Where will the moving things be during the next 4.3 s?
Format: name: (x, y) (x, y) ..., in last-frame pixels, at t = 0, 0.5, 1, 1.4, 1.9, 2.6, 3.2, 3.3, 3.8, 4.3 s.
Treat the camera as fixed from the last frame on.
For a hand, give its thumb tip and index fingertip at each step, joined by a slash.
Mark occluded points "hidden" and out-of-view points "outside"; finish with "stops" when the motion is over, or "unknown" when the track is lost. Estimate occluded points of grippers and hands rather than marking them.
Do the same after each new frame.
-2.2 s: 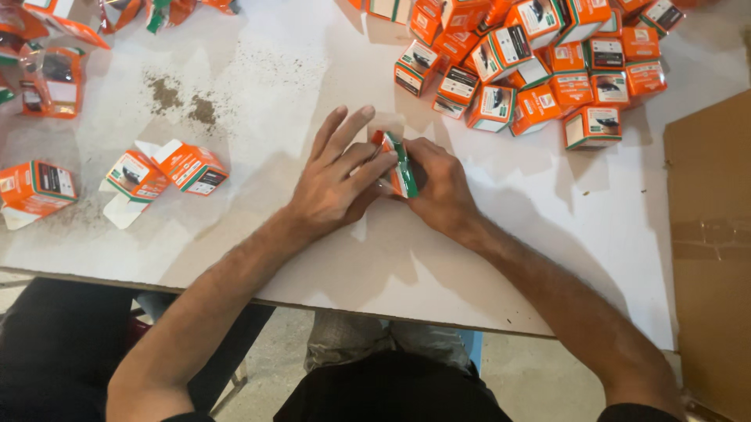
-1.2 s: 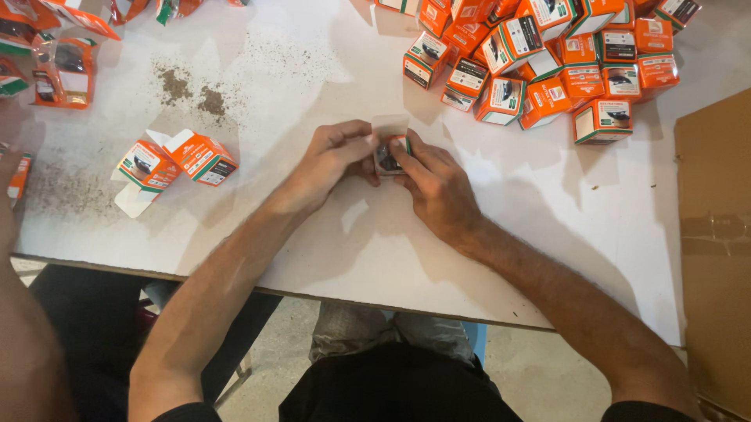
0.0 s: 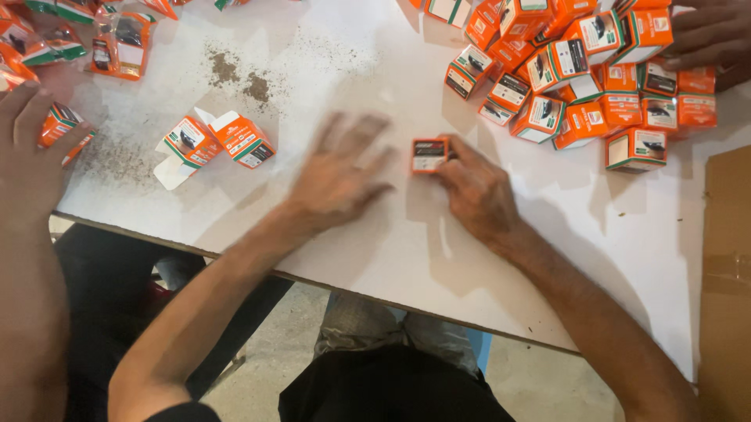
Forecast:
small orange carton: (429, 156) (531, 31) stops
small orange carton: (244, 140) (387, 133) (415, 147) (422, 162) (413, 149) (410, 150) (414, 151) (420, 151) (493, 55) (445, 31)
small orange carton: (191, 143) (191, 143) (191, 143) (191, 143) (191, 143) (191, 143) (191, 143) (191, 143) (274, 132) (350, 122)
left hand: (379, 186)/(382, 146) (368, 146)/(363, 79) unknown
right hand: (443, 170)/(440, 156) (390, 135)/(388, 107) (411, 170)/(423, 127) (415, 180)/(424, 146) (411, 181)/(429, 133) (416, 174)/(418, 142) (418, 175)/(431, 141) (419, 173)/(430, 139) (449, 109)/(523, 61) (350, 158)/(359, 109)

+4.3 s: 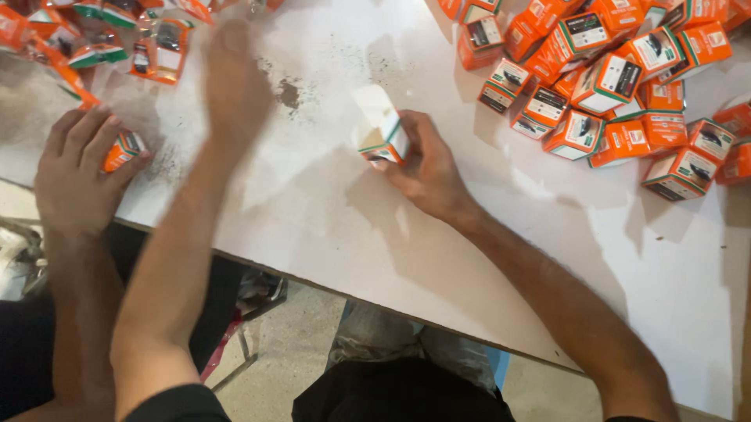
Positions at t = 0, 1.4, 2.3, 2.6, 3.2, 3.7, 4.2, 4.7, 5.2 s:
small orange carton: (384, 136) (437, 163) (444, 177) (445, 175) hidden hidden hidden hidden hidden
small orange carton: hidden hidden hidden hidden hidden (448, 158) (439, 169) (440, 173) (438, 177)
orange and green plastic packet: hidden hidden hidden hidden hidden hidden (332, 31) (361, 86) (379, 87)
left hand: (189, 102)/(179, 78) (431, 159)/(416, 139) (435, 200)/(442, 169) (434, 192)/(434, 180) unknown
right hand: (376, 167)/(388, 119) (438, 196)/(459, 147) (444, 198)/(462, 164) (444, 194)/(454, 166) (477, 102)/(545, 38) (448, 155)/(486, 95) (429, 194)/(450, 141) (432, 197)/(455, 143) (434, 202)/(454, 154)

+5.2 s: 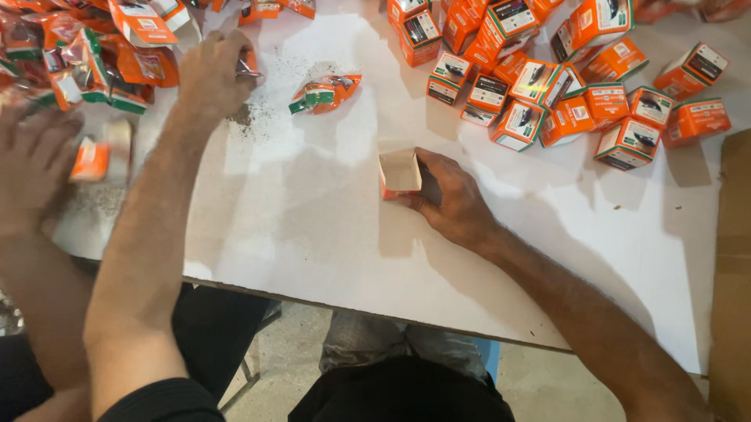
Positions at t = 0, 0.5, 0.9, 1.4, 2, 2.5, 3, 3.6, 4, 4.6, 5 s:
small orange carton: (400, 175) (419, 180) (409, 174) (396, 170) (397, 181) (405, 174) hidden hidden hidden hidden hidden
small orange carton: hidden hidden hidden (276, 98) (276, 98) (276, 98) (307, 148) (413, 166) (413, 167) (420, 171) (407, 163)
orange and green plastic packet: (245, 63) (402, 163) (406, 179) (394, 173) hidden hidden hidden hidden hidden hidden hidden
orange and green plastic packet: (325, 94) (325, 94) (325, 94) (325, 94) (325, 94) (325, 94) (325, 94) (360, 112) (350, 157) (423, 174) (409, 168)
left hand: (270, 80)/(253, 39) (388, 190)/(405, 166) (400, 172)/(396, 155) (385, 163)/(400, 156) (396, 201)/(400, 174) (395, 196)/(391, 191) (314, 175)/(300, 139) (359, 150)/(379, 112) (364, 184)/(361, 138) (412, 174)/(416, 156) (410, 158)/(394, 155)
right hand: (401, 200)/(413, 151) (400, 204)/(410, 156) (403, 204)/(411, 153) (403, 201)/(409, 169) (404, 197)/(421, 166) (408, 201)/(406, 185) (392, 206)/(402, 160) (409, 188)/(421, 137) (407, 196)/(417, 151) (406, 202)/(417, 156) (407, 197)/(428, 141)

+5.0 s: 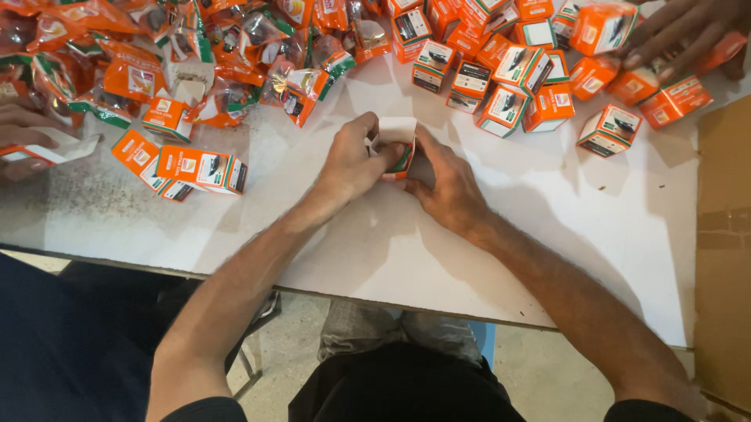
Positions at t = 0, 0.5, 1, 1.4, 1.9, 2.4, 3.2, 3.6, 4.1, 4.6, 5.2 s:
small orange carton: (207, 170) (207, 170) (207, 170) (207, 170) (242, 152) (402, 149) (403, 166) (401, 163) (390, 157) (390, 160) (388, 164)
orange and green plastic packet: (297, 91) (297, 91) (297, 91) (297, 91) (297, 91) (298, 86) (397, 158) (398, 159) (391, 162) (394, 166) hidden
left hand: (399, 148)/(383, 146) (389, 152)/(394, 147) (393, 179)/(396, 160) (383, 188)/(391, 176) (244, 184)/(236, 144) (292, 117)/(315, 78) (393, 184)/(393, 150) (385, 156)/(376, 123) (392, 177)/(386, 136) (392, 156)/(380, 141) (387, 159)/(392, 148)
right hand: (397, 187)/(415, 130) (400, 185)/(405, 155) (403, 184)/(421, 153) (407, 184)/(402, 166) (396, 171)/(404, 117) (400, 175)/(414, 127) (392, 189)/(399, 140) (395, 191)/(399, 145) (396, 193)/(403, 142) (395, 194)/(409, 139) (394, 192)/(400, 162)

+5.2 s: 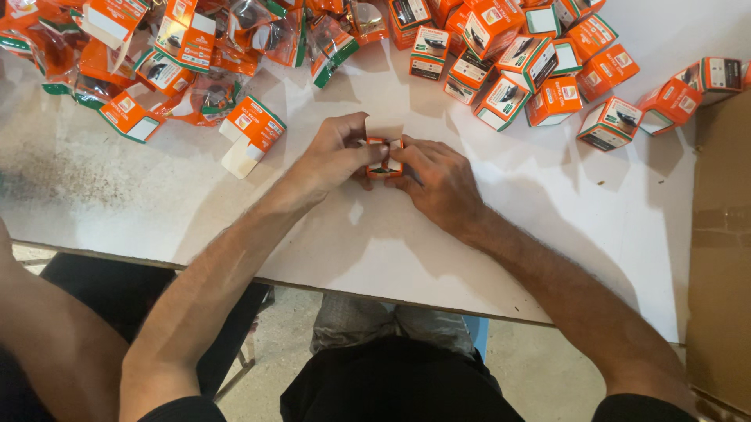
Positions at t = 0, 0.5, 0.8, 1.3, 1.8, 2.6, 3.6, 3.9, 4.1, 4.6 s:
small orange carton: (253, 128) (253, 128) (253, 128) (253, 128) (259, 126) (415, 152) (402, 151) (398, 153) (400, 155) (402, 158)
orange and green plastic packet: (331, 49) (331, 49) (331, 49) (331, 49) (331, 49) (350, 118) (406, 157) (397, 155) hidden hidden
left hand: (383, 150)/(388, 139) (386, 175)/(385, 156) (382, 185)/(386, 166) (361, 162)/(347, 124) (292, 147)/(259, 105) (337, 122)/(347, 98) (398, 147)/(388, 133) (382, 151)/(392, 143) (392, 143)/(396, 144) (400, 180)/(400, 158)
right hand: (389, 184)/(396, 153) (392, 180)/(409, 146) (393, 181)/(396, 158) (427, 69)/(426, 31) (425, 91)/(442, 28) (413, 178)/(415, 133) (402, 184)/(422, 132) (402, 184)/(407, 148) (403, 184)/(408, 149) (403, 179)/(421, 143)

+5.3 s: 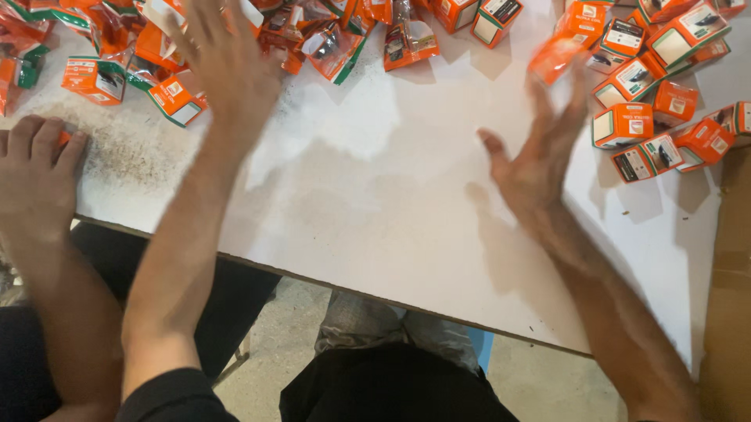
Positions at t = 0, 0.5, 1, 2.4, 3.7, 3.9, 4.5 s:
small orange carton: (557, 56) (581, 57) stops
small orange carton: (246, 105) (250, 155) (387, 180) (426, 175) (421, 169) (423, 174) (451, 142)
orange and green plastic packet: (249, 92) (249, 92) (249, 92) (425, 174) hidden hidden hidden
left hand: (284, 59)/outside (342, 102)/(326, 69) (370, 191)/(368, 162) (413, 179)/(415, 160) (406, 162)/(415, 153) (420, 196)/(425, 168) (360, 163)/(353, 119)
right hand: (475, 135)/(520, 87) (429, 173)/(459, 113) (406, 199)/(412, 145) (413, 201)/(436, 158) (419, 196)/(430, 171) (423, 193)/(445, 164) (456, 160)/(459, 140)

